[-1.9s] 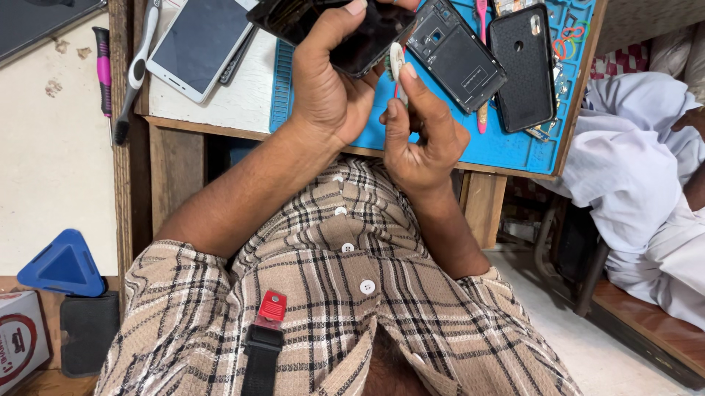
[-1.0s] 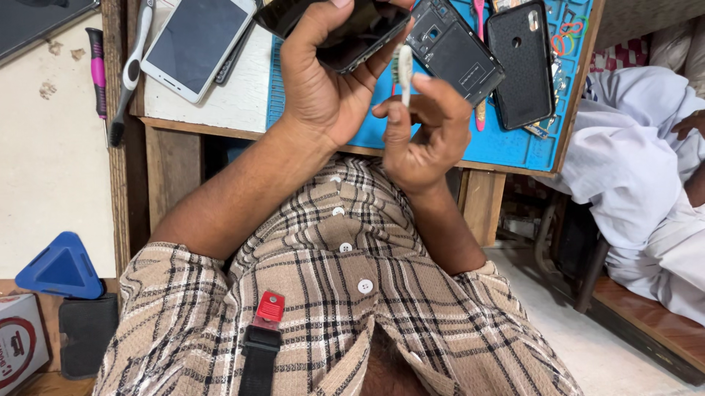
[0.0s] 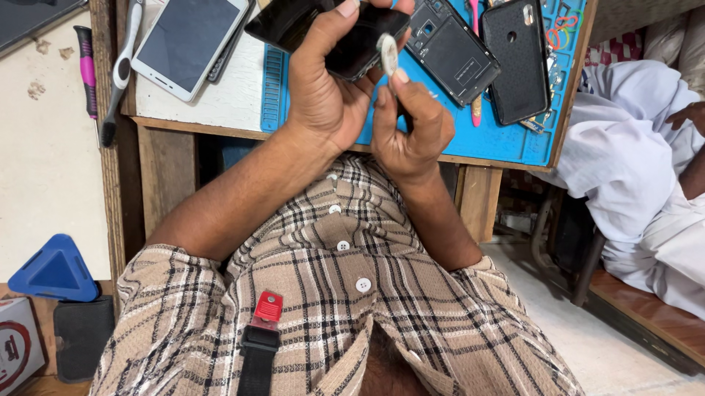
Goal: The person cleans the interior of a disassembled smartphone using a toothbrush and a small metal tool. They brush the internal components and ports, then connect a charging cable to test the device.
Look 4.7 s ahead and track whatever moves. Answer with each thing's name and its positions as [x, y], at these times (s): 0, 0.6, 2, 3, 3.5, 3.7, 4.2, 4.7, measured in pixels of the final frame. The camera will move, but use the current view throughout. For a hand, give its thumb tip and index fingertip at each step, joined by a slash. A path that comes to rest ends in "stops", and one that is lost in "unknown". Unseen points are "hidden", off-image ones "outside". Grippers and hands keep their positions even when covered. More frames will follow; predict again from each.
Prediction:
black smartphone: [333, 31] [335, 29] [367, 54] [337, 69] [298, 78] [337, 83] [354, 75] [356, 75]
white and green toothbrush: [393, 81] [385, 86] [442, 101] hidden hidden [502, 69] stops
left hand: [345, 15]/[376, 10] [341, 15]/[372, 4] [352, 15]/[398, 25] [298, 26]/[359, 34] [262, 43]/[328, 58] [287, 42]/[354, 66] [325, 41]/[379, 54] [334, 40]/[376, 56]
right hand: [381, 88]/[399, 77] [373, 91]/[390, 79] [412, 83]/[433, 61] [486, 59]/[484, 76] unknown

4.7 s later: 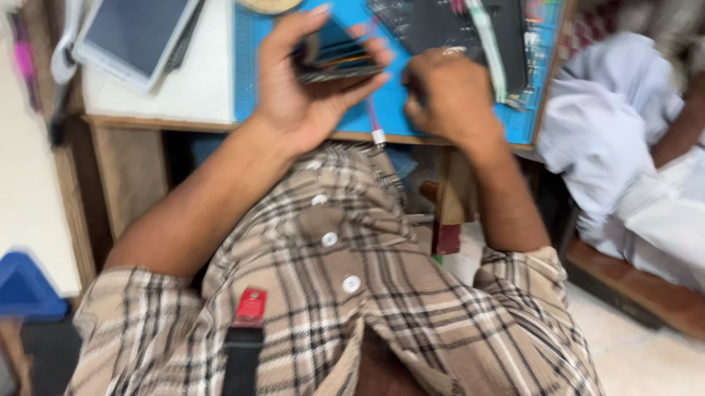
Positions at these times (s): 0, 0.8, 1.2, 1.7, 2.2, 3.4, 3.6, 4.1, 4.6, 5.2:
black smartphone: [336, 53] [322, 55] [321, 52] [325, 55] [335, 58] [353, 35] [355, 37] [354, 41] stops
left hand: [308, 14]/[357, 30] [312, 14]/[360, 33] [310, 12]/[357, 32] [315, 16]/[360, 33] [326, 16]/[366, 34] [335, 1]/[382, 15] outside/[382, 15] [343, 3]/[381, 22] [340, 11]/[381, 28] [341, 16]/[380, 29]
right hand: [411, 98]/[408, 80] [412, 103]/[412, 82] [415, 102]/[411, 89] [417, 104]/[414, 91] [424, 103]/[419, 84] [416, 85]/[423, 75] [416, 94]/[421, 80] [398, 80]/[419, 72] [385, 71]/[405, 69] [383, 66]/[404, 70]

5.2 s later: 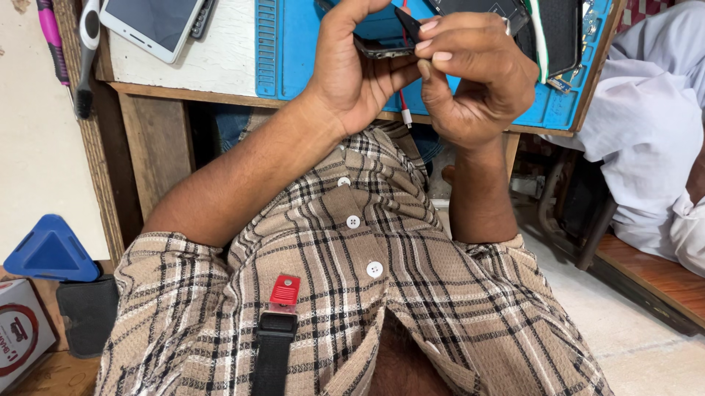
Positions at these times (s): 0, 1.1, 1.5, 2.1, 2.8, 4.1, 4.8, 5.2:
small thin metal tool: hidden [427, 58] [418, 59] [419, 63] [419, 67] [423, 69] [413, 70] [414, 72]
right hand: [417, 56]/[439, 62] [432, 58]/[457, 51] [423, 60]/[443, 53] [416, 59]/[436, 61] [419, 69]/[439, 71] [418, 66]/[440, 66] [412, 72]/[433, 74] [415, 75]/[436, 75]

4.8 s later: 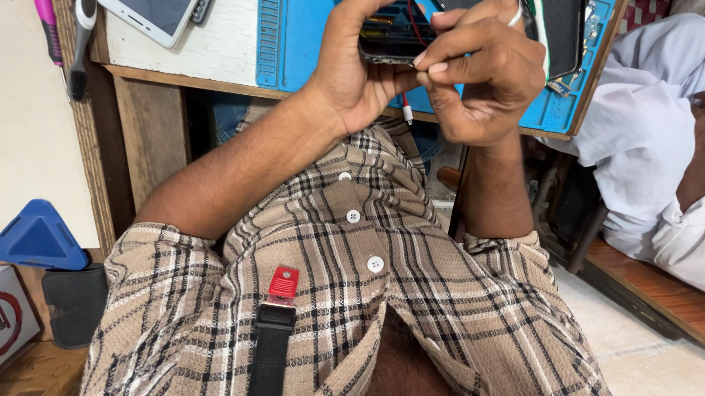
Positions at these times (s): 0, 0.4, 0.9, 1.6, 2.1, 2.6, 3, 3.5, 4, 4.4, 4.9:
black smartphone: [393, 33] [392, 36] [393, 35] [396, 35] [395, 35] [394, 35] [393, 35] [391, 40] [392, 42] [376, 37] [356, 31]
small thin metal tool: [419, 69] [418, 72] [428, 69] [433, 72] [425, 71] [420, 71] [416, 73] [418, 76] hidden hidden hidden
left hand: outside/[424, 15] outside/[424, 20] outside/[427, 19] outside/[423, 17] outside/[426, 19] outside/[423, 19] outside/[424, 20] [378, 2]/[424, 23] [398, 9]/[421, 22] unknown
right hand: [418, 72]/[438, 74] [420, 75]/[440, 76] [429, 74]/[450, 66] [428, 75]/[454, 70] [420, 73]/[442, 72] [422, 65]/[437, 72] [418, 75]/[436, 76] [418, 81]/[438, 78] [472, 63]/[490, 65] [464, 74]/[463, 72] [479, 68]/[475, 65]

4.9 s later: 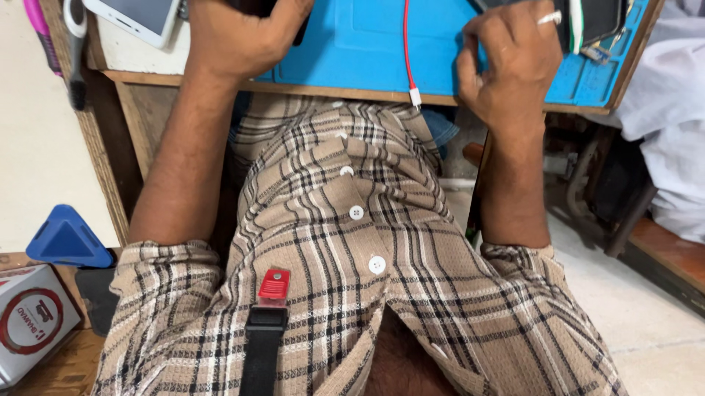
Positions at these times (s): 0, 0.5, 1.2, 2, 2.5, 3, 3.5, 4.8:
black smartphone: [328, 7] [302, 0] [345, 3] outside [399, 14] [384, 17] [381, 15] [375, 21]
black phone back frame: [490, 3] outside [430, 20] outside [332, 19] hidden hidden hidden
right hand: [479, 40]/[473, 37] [473, 26]/outside [405, 49]/outside [429, 64]/outside [412, 76]/[437, 5] [389, 79]/outside [391, 77]/outside [405, 59]/[435, 10]

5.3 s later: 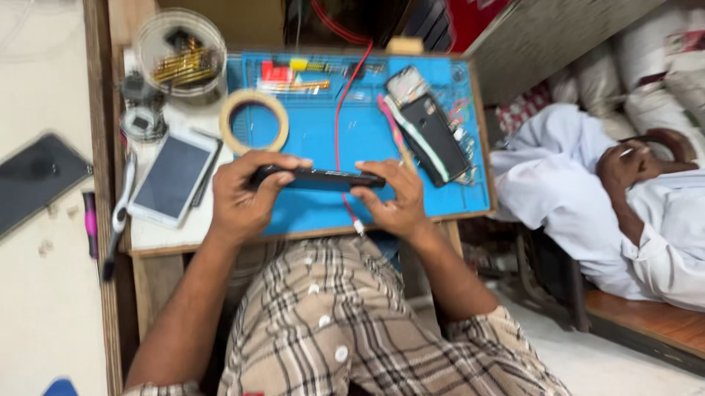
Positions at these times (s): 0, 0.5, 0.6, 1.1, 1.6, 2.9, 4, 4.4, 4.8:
black smartphone: [317, 178] [319, 172] [327, 163] [328, 154] [372, 149] hidden [274, 125] [269, 124] [262, 126]
red charging cable: [338, 110] [338, 110] [338, 110] [338, 110] [338, 110] [338, 110] [357, 120] [366, 117] [355, 120]
left hand: [292, 172]/[294, 163] [289, 156]/[288, 138] [296, 163]/[288, 129] [321, 181]/[318, 177] [333, 184]/[334, 161] unknown
right hand: [349, 191]/[360, 168] [360, 192]/[365, 189] [365, 186]/[365, 179] [358, 187]/[363, 165] [355, 182]/[354, 171] [342, 193]/[319, 191] [312, 156]/[321, 149] [316, 152]/[317, 149] [308, 160]/[310, 159]

